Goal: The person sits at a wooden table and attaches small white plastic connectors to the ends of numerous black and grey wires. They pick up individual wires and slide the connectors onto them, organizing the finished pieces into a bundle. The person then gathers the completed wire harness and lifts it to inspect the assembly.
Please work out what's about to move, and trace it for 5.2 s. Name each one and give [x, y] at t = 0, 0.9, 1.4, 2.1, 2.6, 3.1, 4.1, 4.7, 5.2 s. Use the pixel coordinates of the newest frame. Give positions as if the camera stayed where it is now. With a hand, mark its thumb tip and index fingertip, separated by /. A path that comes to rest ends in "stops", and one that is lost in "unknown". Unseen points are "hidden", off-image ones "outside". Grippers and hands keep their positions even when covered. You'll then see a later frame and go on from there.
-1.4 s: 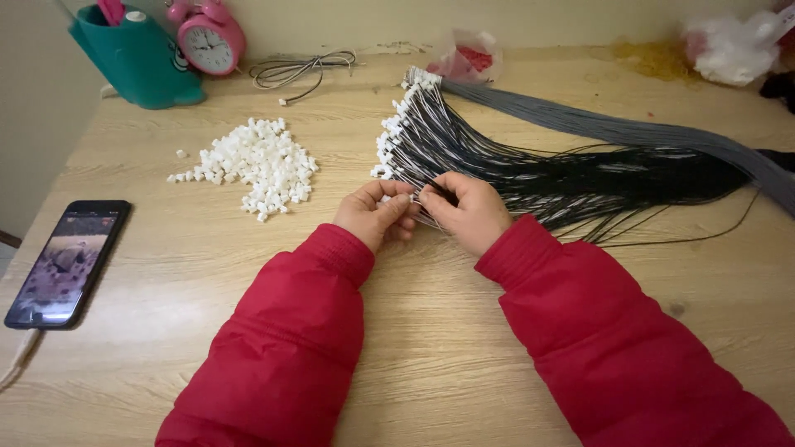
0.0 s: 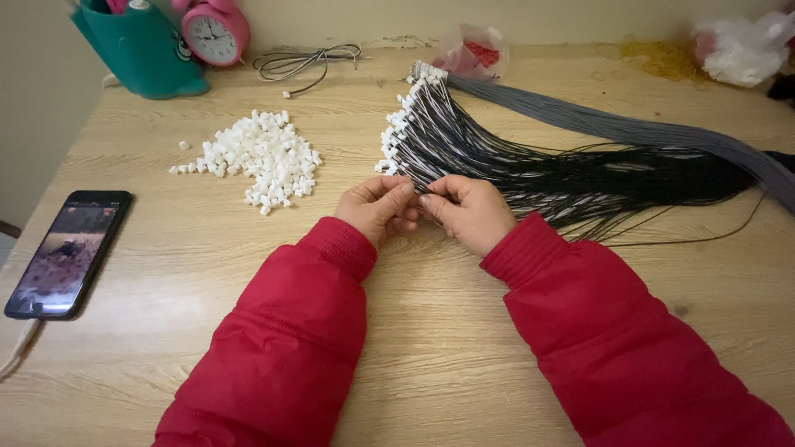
left hand: [409, 188]/[410, 182] [404, 185]/[412, 178] [404, 187]/[410, 178] [407, 186]/[412, 180] [408, 188]/[411, 182] [412, 193]/[413, 185] [396, 183]/[393, 160] [404, 185]/[413, 171] [409, 186]/[410, 179]

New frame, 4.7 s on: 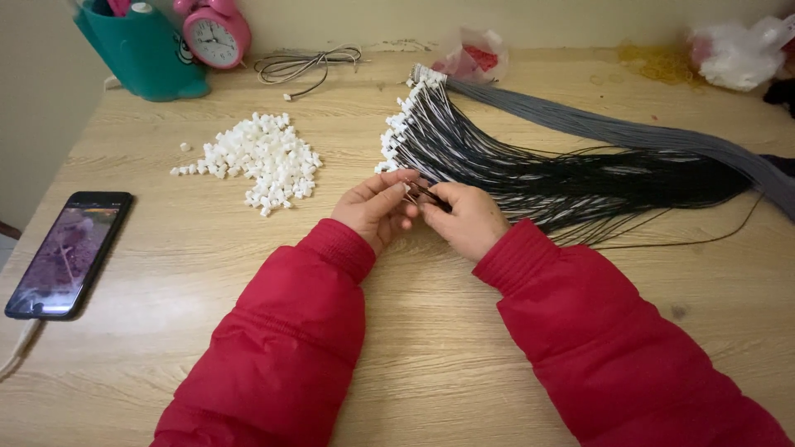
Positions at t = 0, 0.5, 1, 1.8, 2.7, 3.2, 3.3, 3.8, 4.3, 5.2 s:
right hand: [420, 211]/[424, 210] [427, 194]/[422, 199] [427, 190]/[420, 202] [428, 198]/[428, 199] [426, 196]/[428, 201] [424, 195]/[425, 202] [425, 197]/[427, 201] [433, 188]/[430, 189] [433, 188]/[427, 181] [429, 191]/[429, 191]

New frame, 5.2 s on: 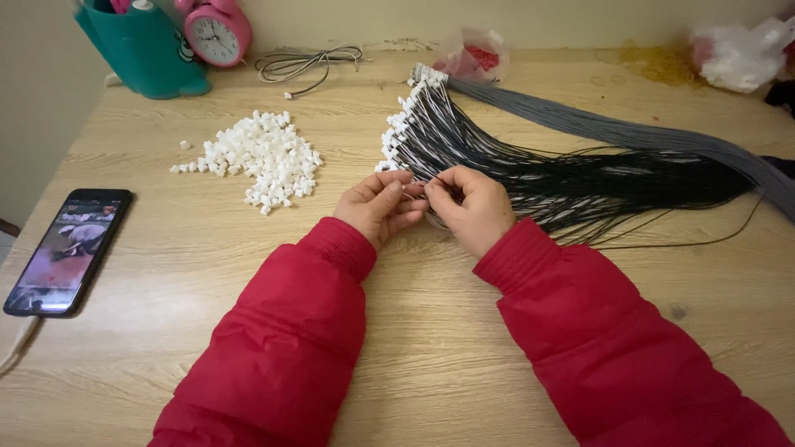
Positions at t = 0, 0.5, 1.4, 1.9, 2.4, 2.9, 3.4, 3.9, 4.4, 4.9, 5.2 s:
left hand: [399, 184]/[408, 176] [404, 186]/[409, 179] [404, 184]/[408, 178] [403, 184]/[408, 178] [409, 186]/[409, 179] [410, 188]/[410, 180] [395, 179]/[395, 171] [366, 174]/[369, 161] [370, 195]/[373, 181] [368, 199]/[375, 179] [382, 196]/[375, 171]
right hand: [430, 191]/[430, 190] [431, 190]/[429, 191] [429, 198]/[431, 199] [425, 198]/[430, 199] [424, 196]/[428, 201] [426, 194]/[428, 200] [443, 166]/[433, 166] [434, 180]/[431, 181] [404, 236]/[420, 193] [432, 199]/[442, 192] [444, 188]/[452, 184]

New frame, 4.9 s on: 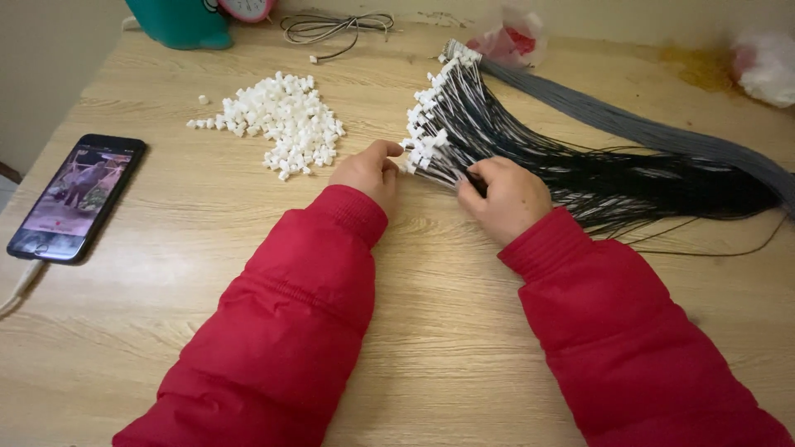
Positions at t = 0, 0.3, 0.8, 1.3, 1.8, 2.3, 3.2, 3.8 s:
left hand: [389, 175]/[398, 155] [404, 174]/[399, 147] [407, 179]/[405, 149] [403, 176]/[401, 146] [403, 177]/[402, 146] [400, 178]/[400, 146] [381, 169]/[392, 145] [391, 172]/[398, 155]
right hand: [457, 181]/[467, 175] [471, 171]/[478, 168] [487, 164]/[492, 167] [479, 166]/[483, 169] [479, 168]/[482, 169] [481, 167]/[479, 162] [470, 175]/[473, 171] [504, 147]/[498, 152]

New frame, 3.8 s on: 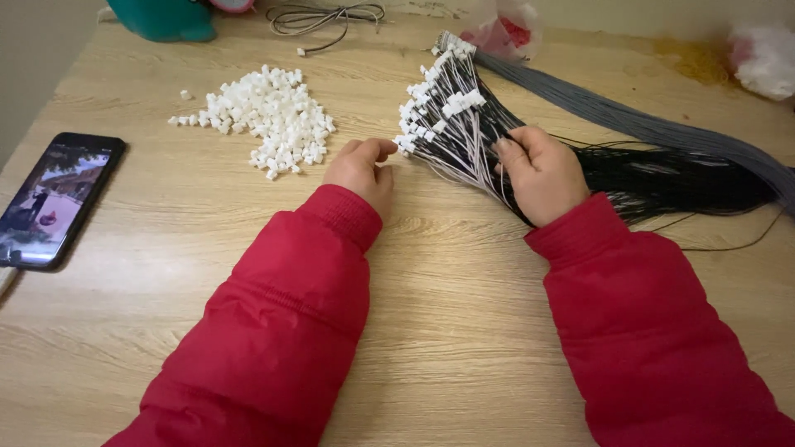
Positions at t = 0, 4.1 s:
left hand: [384, 168]/[391, 151] [404, 171]/[405, 138]
right hand: [501, 142]/[495, 148] [560, 89]/[576, 39]

